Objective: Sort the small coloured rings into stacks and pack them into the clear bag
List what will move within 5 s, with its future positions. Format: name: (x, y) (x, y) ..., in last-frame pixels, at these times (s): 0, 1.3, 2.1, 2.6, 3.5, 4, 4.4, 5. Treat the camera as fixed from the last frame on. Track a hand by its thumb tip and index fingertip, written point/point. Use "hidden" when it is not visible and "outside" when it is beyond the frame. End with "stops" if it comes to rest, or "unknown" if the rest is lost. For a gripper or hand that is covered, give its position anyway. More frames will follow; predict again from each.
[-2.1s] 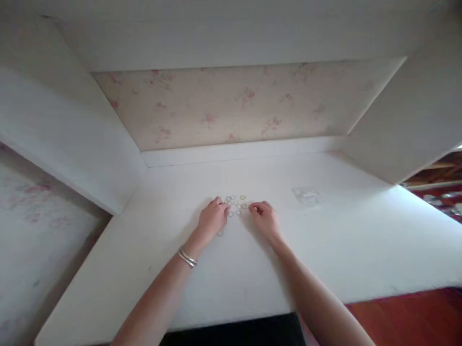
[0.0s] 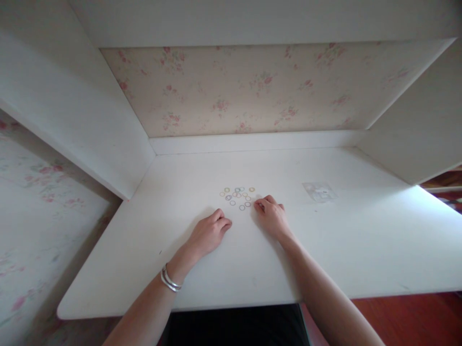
pink ring: (256, 204) (229, 222) (227, 222) (230, 223) (230, 223) hidden hidden hidden
pink ring: (248, 199) (248, 199) (248, 199) (248, 199) (248, 199) (250, 199) (256, 203) (233, 220)
left hand: (229, 225)/(231, 226) (215, 212)/(217, 211) (217, 214)/(219, 214) (235, 202)/(235, 203) (230, 214)/(232, 215) (227, 226)/(231, 225) (229, 226)/(232, 225) (224, 227)/(226, 219)
right hand: (258, 204)/(255, 206) (234, 223)/(230, 225) (233, 224)/(229, 225) (262, 202)/(257, 204) (259, 206)/(252, 202) (258, 205)/(250, 200) (260, 204)/(256, 206) (238, 220)/(233, 222)

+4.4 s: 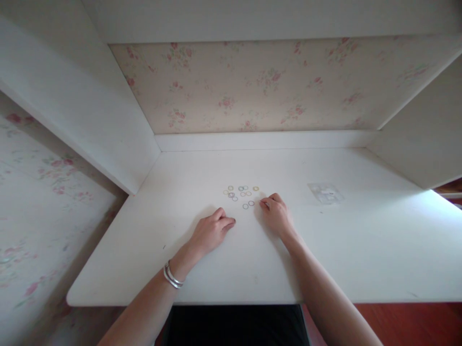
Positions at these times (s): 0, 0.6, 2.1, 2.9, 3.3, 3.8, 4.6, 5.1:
grey-blue ring: (245, 207) (245, 207) (245, 207) (245, 207) (245, 207) (247, 210) (239, 220) (242, 220)
pink ring: (260, 202) (236, 219) (232, 219) hidden hidden hidden hidden hidden
pink ring: (243, 194) (243, 194) (243, 193) (234, 220) (235, 220) (231, 220) (231, 220) hidden
left hand: (232, 224)/(235, 223) (227, 225)/(229, 217) (244, 197)/(243, 200) (232, 221)/(234, 222) (232, 221)/(235, 223) (227, 213)/(228, 215) (227, 214)/(228, 216) (237, 202)/(237, 201)
right hand: (263, 203)/(259, 205) (242, 218)/(236, 220) (261, 203)/(256, 203) (258, 202)/(254, 202) (256, 205)/(252, 205) (250, 211)/(248, 214) (242, 222)/(240, 223) (255, 207)/(251, 207)

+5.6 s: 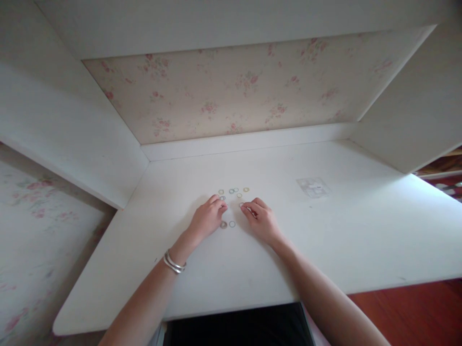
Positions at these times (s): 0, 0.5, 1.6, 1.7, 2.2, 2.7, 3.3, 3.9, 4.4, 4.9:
light blue ring: (225, 206) (232, 224) hidden hidden hidden hidden hidden hidden hidden hidden
purple ring: (222, 198) (222, 198) (221, 199) (222, 199) (224, 201) (225, 201) (229, 206) stops
left hand: (226, 207)/(226, 209) (232, 225)/(234, 226) (206, 208)/(209, 208) stops
right hand: (244, 208)/(241, 208) (244, 208)/(240, 209) (226, 202)/(223, 199) (225, 202)/(225, 201) (226, 201)/(230, 205) (231, 204)/(231, 206) (237, 201)/(236, 203) (232, 228)/(230, 228) stops

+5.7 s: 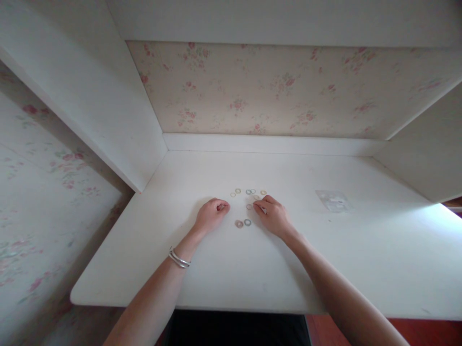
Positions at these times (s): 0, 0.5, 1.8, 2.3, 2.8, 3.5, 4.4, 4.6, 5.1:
dark purple ring: (258, 207) (258, 207) (258, 207) (258, 207) (258, 207) (259, 207) (249, 224) stops
purple ring: (248, 207) (248, 207) (248, 207) (250, 206) (251, 208) (251, 224) hidden hidden hidden
teal ring: (248, 191) (248, 193) (247, 223) (249, 223) (250, 224) hidden hidden hidden hidden
left hand: (228, 207)/(228, 207) (227, 207)/(229, 208) (229, 207)/(229, 208) (251, 209)/(252, 208) (252, 208)/(252, 211) (251, 224)/(252, 228) (235, 212)/(236, 213) stops
right hand: (257, 206)/(253, 207) (250, 195)/(249, 199) (254, 225)/(248, 225) (253, 227)/(250, 229) (269, 215)/(263, 213) (268, 214)/(260, 207) (254, 223)/(250, 225) (254, 224)/(249, 226) (265, 206)/(260, 202)

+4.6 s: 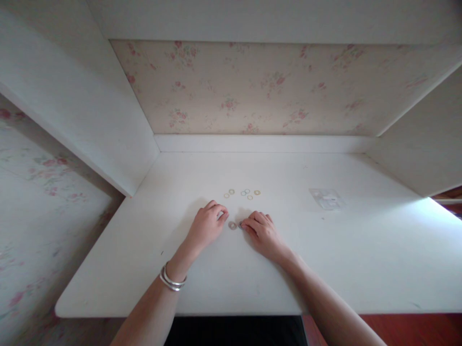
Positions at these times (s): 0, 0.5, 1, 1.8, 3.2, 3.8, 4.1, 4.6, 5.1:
golden yellow ring: (257, 192) (257, 192) (256, 196) (251, 226) hidden (252, 225) (252, 225) hidden hidden
yellow ring: hidden hidden hidden (259, 198) (259, 198) (260, 200) (260, 209) (251, 224) (250, 225)
pale yellow ring: (227, 195) (227, 195) (227, 195) (227, 195) (253, 224) hidden hidden hidden hidden
left hand: (227, 214)/(227, 215) (227, 215)/(228, 216) (226, 214)/(228, 216) (227, 217)/(229, 218) (252, 223)/(254, 224) (233, 205)/(235, 205) (230, 206)/(231, 206) stops
right hand: (247, 225)/(242, 227) (258, 206)/(254, 202) (259, 197)/(256, 200) (254, 228)/(251, 229) (270, 213)/(264, 213) (265, 211)/(262, 200) (265, 213)/(261, 213) (258, 225)/(254, 225) (253, 227)/(250, 227)

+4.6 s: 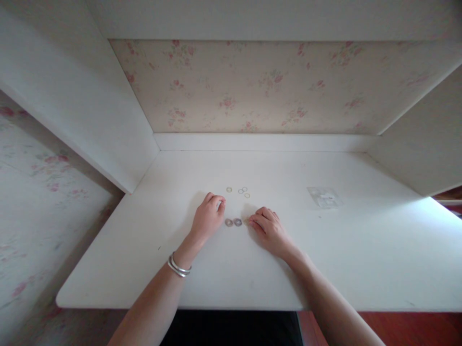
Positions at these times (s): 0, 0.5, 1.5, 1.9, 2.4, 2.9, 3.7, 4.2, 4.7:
olive yellow ring: (229, 189) (229, 189) (228, 190) (230, 201) (247, 223) (246, 223) hidden hidden hidden
yellow ring: (247, 195) (247, 195) (247, 195) (247, 195) (247, 195) (247, 195) (252, 214) (245, 223) (245, 223)
left hand: (223, 202)/(225, 203) (222, 203)/(225, 202) (231, 194)/(231, 194) (231, 201)/(232, 203) (247, 221)/(249, 225) (228, 201)/(230, 202) (223, 205)/(225, 205) stops
right hand: (253, 222)/(249, 222) (248, 224)/(246, 224) (259, 213)/(255, 214) (259, 213)/(255, 213) (259, 213)/(255, 215) (258, 212)/(254, 210) (255, 215)/(252, 216) (248, 229)/(244, 225) (249, 226)/(245, 225)

